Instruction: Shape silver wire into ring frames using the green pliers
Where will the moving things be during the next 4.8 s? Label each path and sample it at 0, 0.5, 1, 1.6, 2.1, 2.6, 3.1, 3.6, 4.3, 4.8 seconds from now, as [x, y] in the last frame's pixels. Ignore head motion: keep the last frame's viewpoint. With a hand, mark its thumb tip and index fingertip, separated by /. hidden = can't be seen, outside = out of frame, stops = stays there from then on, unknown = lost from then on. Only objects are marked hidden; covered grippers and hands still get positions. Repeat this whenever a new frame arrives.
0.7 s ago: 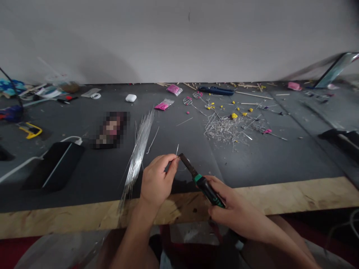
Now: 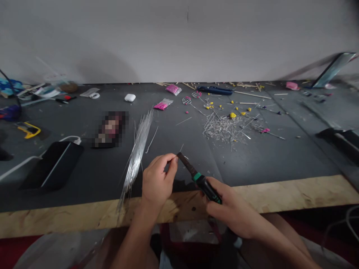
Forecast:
right hand: [213, 205]/[208, 201] [214, 208]/[206, 202] [214, 208]/[210, 205] [215, 214]/[208, 208] [211, 207]/[211, 209] [217, 211]/[209, 206] [213, 211]/[204, 206] [213, 211]/[205, 207] [211, 211]/[201, 206] [210, 210]/[205, 206]

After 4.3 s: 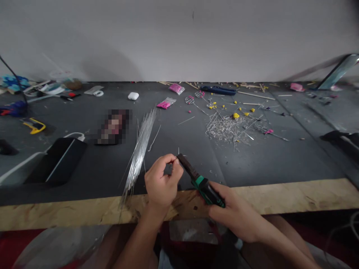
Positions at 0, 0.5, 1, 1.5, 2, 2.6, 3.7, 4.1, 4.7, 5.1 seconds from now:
green and black pliers: [205, 188] [205, 188] [206, 187] [204, 187] [205, 190] [228, 156] [224, 157] stops
curved silver wire piece: [178, 155] [180, 155] [181, 154] [180, 153] [177, 152] [180, 157] [197, 169] [198, 166] [200, 167] [196, 169]
left hand: [175, 162]/[178, 161] [176, 162]/[178, 161] [177, 161]/[179, 159] [175, 162]/[176, 160] [171, 156]/[173, 156] [174, 158]/[176, 161] [194, 170]/[197, 173] [194, 169]/[198, 165] [195, 169]/[198, 166] [192, 170]/[195, 169]
right hand: [213, 210]/[203, 205] [212, 209]/[207, 205] [213, 207]/[207, 204] [210, 208]/[206, 202] [210, 207]/[199, 200] [225, 164]/[224, 167] [202, 170]/[197, 169] [204, 166]/[200, 166] [204, 167]/[201, 167] [199, 169]/[196, 168]

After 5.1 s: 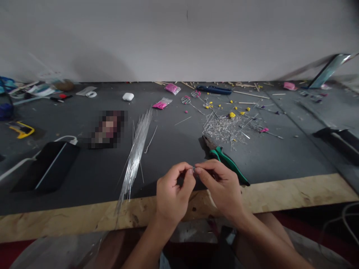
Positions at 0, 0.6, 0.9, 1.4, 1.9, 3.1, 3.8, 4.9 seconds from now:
curved silver wire piece: [194, 170] [198, 181] [199, 184] [200, 180] [202, 183] [196, 173] stops
left hand: [190, 172]/[193, 170] [193, 178]/[195, 182] [193, 177]/[195, 181] [195, 173]/[196, 178] [196, 175]/[199, 180] [194, 171]/[195, 175] [192, 173]/[193, 178] [191, 172]/[195, 174]
right hand: [198, 170]/[194, 169] [203, 181]/[199, 179] [204, 178]/[198, 179] [202, 173]/[200, 179] [202, 173]/[204, 182] [199, 174]/[194, 171] [196, 173]/[192, 176] [197, 183]/[194, 170]

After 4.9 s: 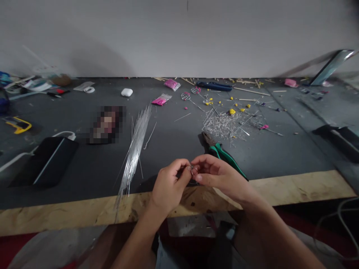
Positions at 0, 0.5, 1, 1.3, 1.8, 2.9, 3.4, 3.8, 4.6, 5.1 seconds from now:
right hand: [196, 179]/[192, 165] [190, 181]/[187, 173] [192, 181]/[190, 171] [194, 175]/[197, 165] [197, 167]/[194, 168] [197, 167]/[196, 171] [197, 165]/[197, 168] [198, 163]/[197, 166] [199, 163]/[198, 166] [198, 165]/[198, 169]

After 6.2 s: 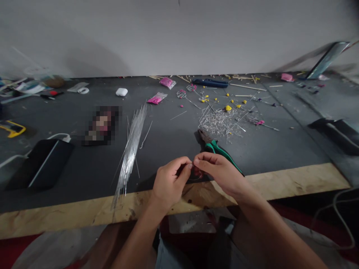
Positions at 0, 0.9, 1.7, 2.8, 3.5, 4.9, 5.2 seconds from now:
left hand: [190, 166]/[193, 169] [189, 167]/[192, 168] [185, 165]/[188, 164] [187, 167]/[190, 167] [189, 168]/[192, 167] [185, 163]/[187, 161] [184, 162]/[186, 160]
right hand: [195, 161]/[194, 168] [194, 160]/[193, 163] [193, 163]/[188, 160] [193, 164]/[190, 169] [194, 163]/[193, 170] [192, 159]/[193, 165] [192, 159]/[191, 165]

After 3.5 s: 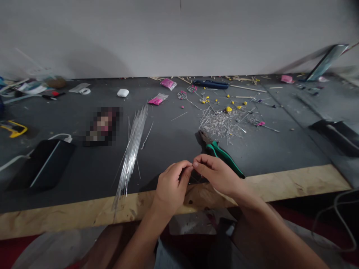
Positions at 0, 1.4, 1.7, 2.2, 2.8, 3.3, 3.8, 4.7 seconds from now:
curved silver wire piece: [193, 172] [190, 167] [190, 166] [194, 168] [195, 175] [194, 179] [190, 174] [188, 172]
left hand: [190, 169]/[193, 168] [186, 163]/[188, 162] [186, 162]/[188, 160] [187, 162]/[190, 162] [195, 175]/[192, 164] [185, 172]/[189, 165] [184, 163]/[186, 167] [186, 166]/[189, 170]

